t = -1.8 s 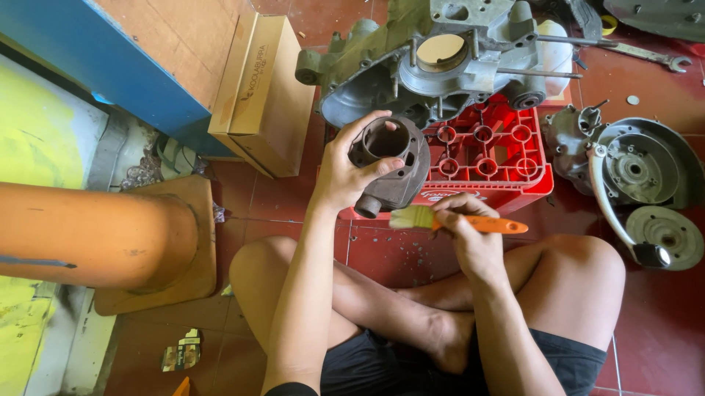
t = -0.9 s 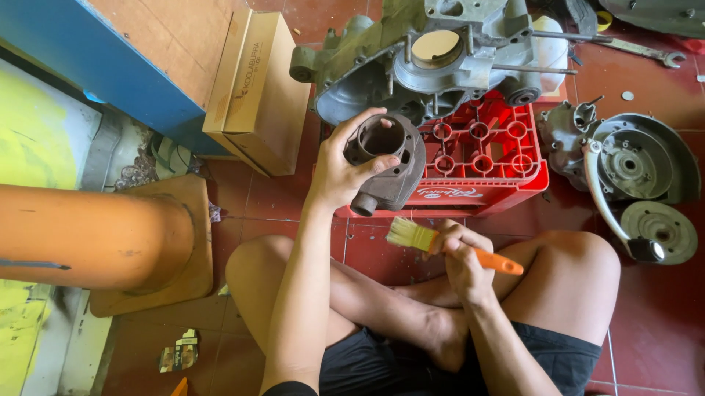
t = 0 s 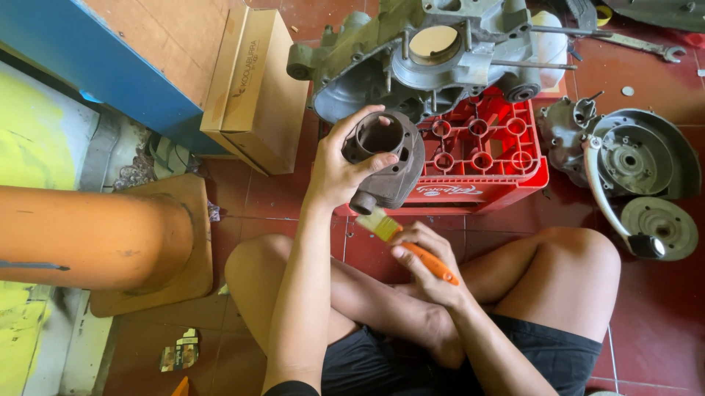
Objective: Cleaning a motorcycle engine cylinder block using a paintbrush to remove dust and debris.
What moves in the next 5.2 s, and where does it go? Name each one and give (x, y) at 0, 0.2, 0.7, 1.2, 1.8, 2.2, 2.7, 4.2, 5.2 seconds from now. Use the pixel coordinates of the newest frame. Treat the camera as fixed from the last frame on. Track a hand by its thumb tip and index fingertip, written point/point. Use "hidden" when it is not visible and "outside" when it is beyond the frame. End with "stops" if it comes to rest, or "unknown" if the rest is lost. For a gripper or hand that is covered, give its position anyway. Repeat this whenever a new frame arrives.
orange-handled paintbrush: (409, 246) (453, 227) (423, 242) (437, 235) (476, 210) (456, 239) (476, 177) (444, 222) (458, 226)
right hand: (394, 250)/(390, 247) (439, 221)/(432, 223) (409, 244)/(405, 247) (417, 231)/(414, 231) (466, 204)/(463, 202) (454, 239)/(438, 243) (470, 176)/(463, 166) (420, 229)/(417, 218) (441, 222)/(452, 201)

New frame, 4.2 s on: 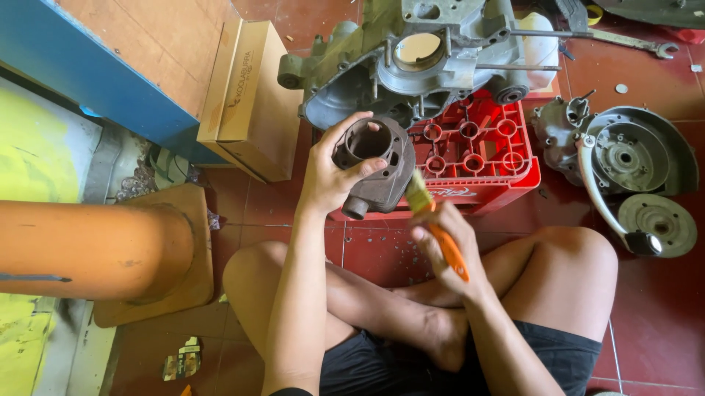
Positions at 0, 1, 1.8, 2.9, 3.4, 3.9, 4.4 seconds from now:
orange-handled paintbrush: (436, 224) (451, 228) (438, 230) (440, 237) (468, 226) (460, 219) (436, 242)
right hand: (412, 232)/(409, 221) (434, 224)/(444, 203) (419, 225)/(426, 216) (424, 235)/(426, 224) (460, 223)/(462, 210) (448, 217)/(451, 207) (425, 246)/(424, 232)

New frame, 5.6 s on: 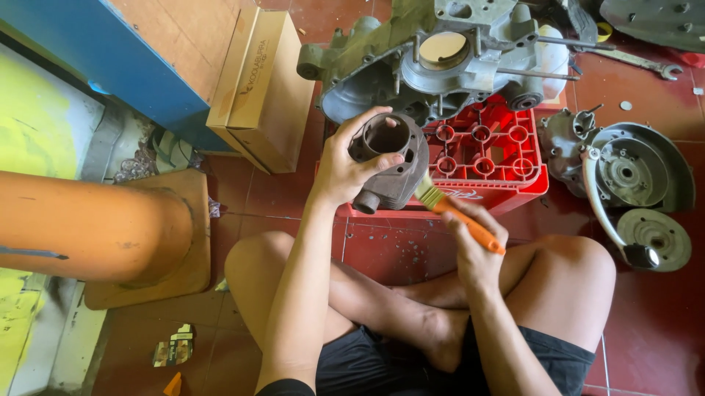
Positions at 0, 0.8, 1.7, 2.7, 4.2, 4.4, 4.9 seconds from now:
orange-handled paintbrush: (458, 217) (448, 230) (434, 238) (416, 247) (464, 235) (464, 228) (469, 160)
left hand: (406, 162)/(391, 108) (405, 161)/(390, 108) (408, 161)/(391, 108) (407, 162)/(390, 108) (427, 155)/(382, 114) (412, 158)/(401, 110) (360, 131)/(392, 116)
right hand: (444, 217)/(449, 200) (436, 225)/(437, 215) (422, 235)/(431, 224) (403, 242)/(402, 239) (443, 237)/(454, 220) (447, 224)/(447, 209) (443, 151)/(437, 156)

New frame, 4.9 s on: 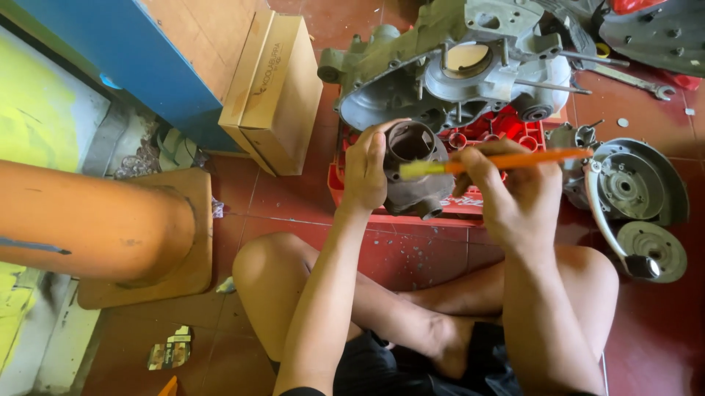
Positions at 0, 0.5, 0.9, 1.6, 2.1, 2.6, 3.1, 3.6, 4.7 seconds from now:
dark metal engine cylinder block: (415, 168) (416, 167) (416, 191) (425, 161) stops
orange-handled paintbrush: (491, 163) (557, 180) (563, 269) (517, 272) (431, 190) (456, 222) (461, 219) (449, 206) (451, 185)
left hand: (380, 132)/(409, 119) (430, 172)/(404, 123) (445, 225)/(421, 182) (453, 198)/(432, 153) (444, 166)/(434, 144) (451, 175)/(433, 141) (453, 182)/(431, 143) (457, 186)/(433, 141) (450, 190)/(431, 140)
right hand: (466, 153)/(458, 158) (548, 175)/(551, 159) (554, 274)/(548, 247) (510, 292)/(526, 273) (416, 184)/(426, 178) (447, 232)/(457, 224) (449, 224)/(457, 217) (443, 208)/(441, 195) (443, 200)/(436, 179)

